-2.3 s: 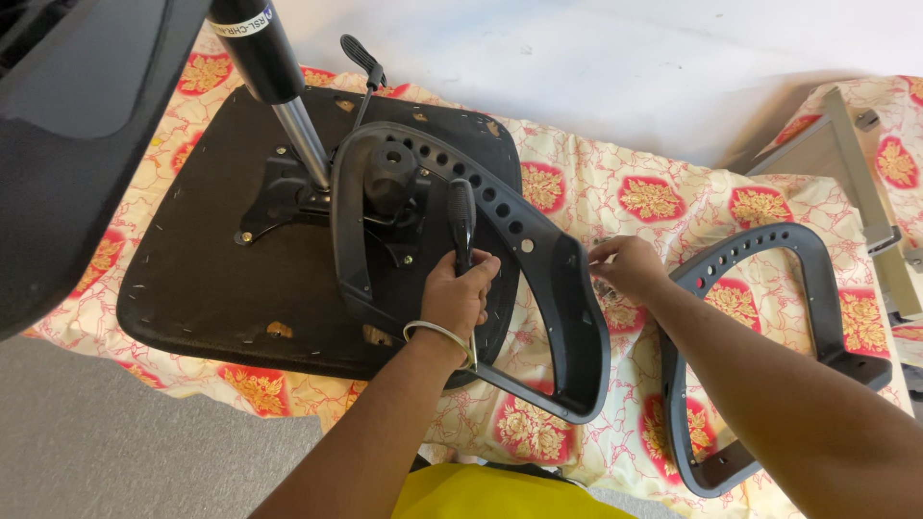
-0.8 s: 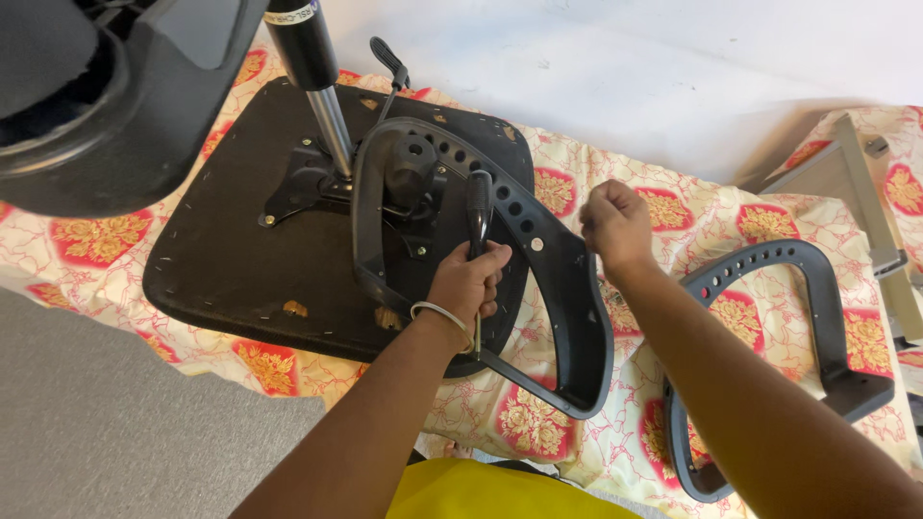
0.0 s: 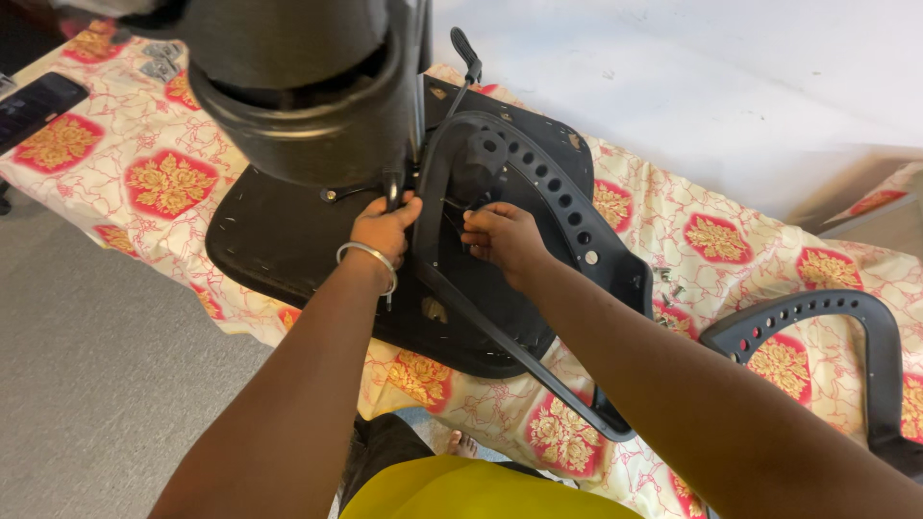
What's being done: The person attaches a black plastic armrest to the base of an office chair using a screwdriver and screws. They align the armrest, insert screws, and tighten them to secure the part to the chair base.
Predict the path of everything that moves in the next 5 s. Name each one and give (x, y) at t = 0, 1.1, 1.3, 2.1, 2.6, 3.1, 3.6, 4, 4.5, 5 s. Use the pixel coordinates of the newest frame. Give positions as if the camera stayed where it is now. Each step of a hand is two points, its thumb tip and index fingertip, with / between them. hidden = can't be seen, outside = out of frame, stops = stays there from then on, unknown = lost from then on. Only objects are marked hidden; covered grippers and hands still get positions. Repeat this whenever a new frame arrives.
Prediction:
black-handled screwdriver: (394, 205) (411, 246) (413, 248) (414, 282) (415, 285) (413, 284) (413, 287) (413, 289) (411, 281) (401, 200)
left hand: (418, 204)/(415, 204) (440, 215)/(433, 217) (441, 220)/(427, 215) (443, 220)/(438, 238) (444, 218)/(422, 232) (439, 219)/(429, 211) (442, 223)/(425, 220) (441, 227)/(419, 229) (439, 218)/(429, 226) (427, 207)/(409, 199)
right hand: (467, 214)/(472, 218) (451, 204)/(452, 210) (452, 205)/(454, 211) (452, 205)/(455, 212) (453, 209)/(457, 213) (453, 210)/(457, 212) (451, 209)/(450, 212) (451, 210)/(449, 216) (447, 216)/(453, 217) (473, 220)/(472, 217)

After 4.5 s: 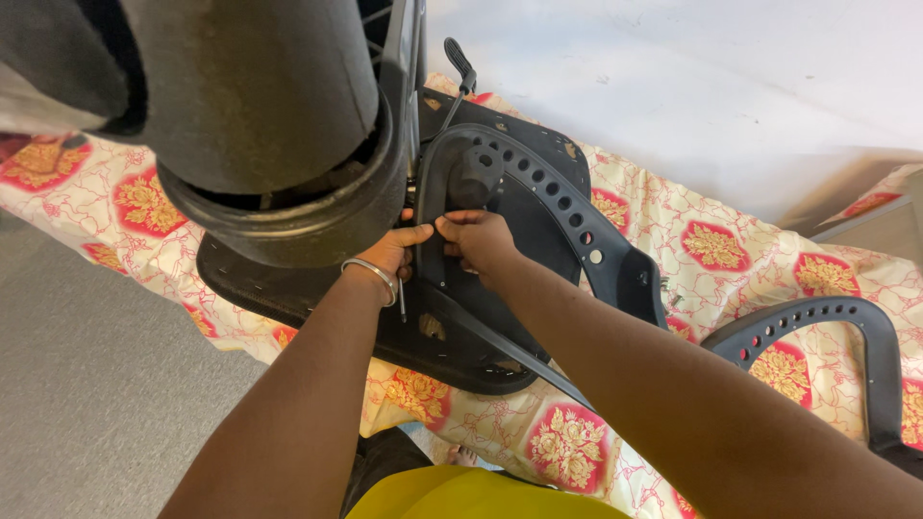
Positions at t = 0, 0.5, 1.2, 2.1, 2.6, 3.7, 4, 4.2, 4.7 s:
black-handled screwdriver: (402, 288) (391, 208) (543, 162) (522, 199) (518, 200) (499, 196) (499, 195) (495, 190) (497, 188)
black plastic armrest with holes: (564, 206) (562, 199) (548, 193) (533, 169) (528, 163) (513, 152) stops
left hand: (431, 225)/(420, 232) (417, 215)/(399, 207) (406, 158)/(388, 164) (439, 203)/(427, 200) (438, 208)/(430, 199) (439, 215)/(419, 192) stops
right hand: (439, 223)/(445, 223) (465, 228)/(464, 224) (573, 142)/(640, 85) (537, 182)/(584, 131) (532, 187)/(579, 143) (509, 193)/(552, 160) (513, 192)/(556, 157) (504, 188)/(546, 151) (516, 190)/(551, 157)

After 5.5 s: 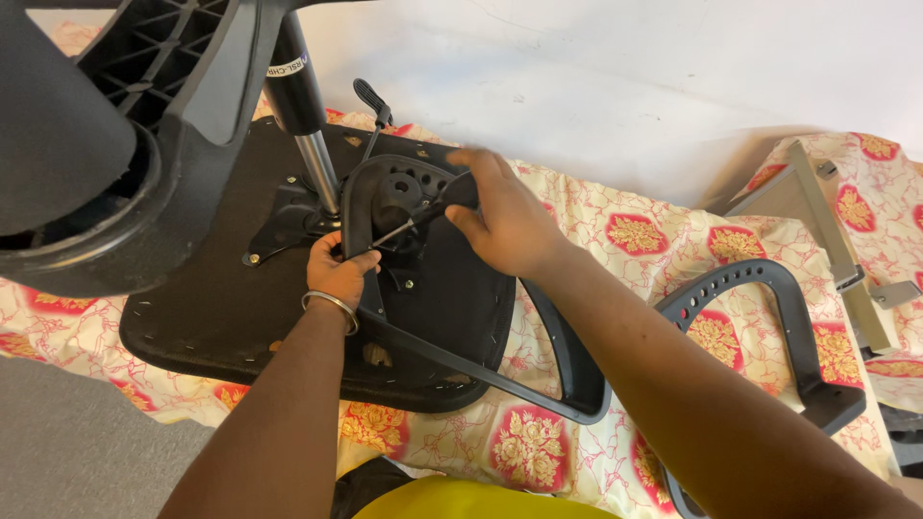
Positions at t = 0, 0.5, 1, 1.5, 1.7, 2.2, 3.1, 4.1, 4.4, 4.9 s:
black-handled screwdriver: (423, 216) (407, 215) (395, 218) (393, 215) (401, 218) (401, 215) (389, 211) (392, 216) (388, 215) (382, 207)
black plastic armrest with holes: (438, 187) (433, 346) (436, 354) stops
left hand: (376, 254)/(353, 236) (374, 253)/(352, 237) (372, 253)/(341, 243) (371, 255)/(337, 246) (370, 255)/(336, 245) (370, 253)/(368, 258) stops
right hand: (448, 208)/(452, 153) (421, 220)/(414, 179) (396, 221)/(405, 175) (413, 210)/(394, 160) (408, 209)/(436, 172) (430, 229)/(419, 183) (384, 208)/(421, 168) (425, 217)/(387, 173) (407, 227)/(390, 192) (382, 211)/(391, 168)

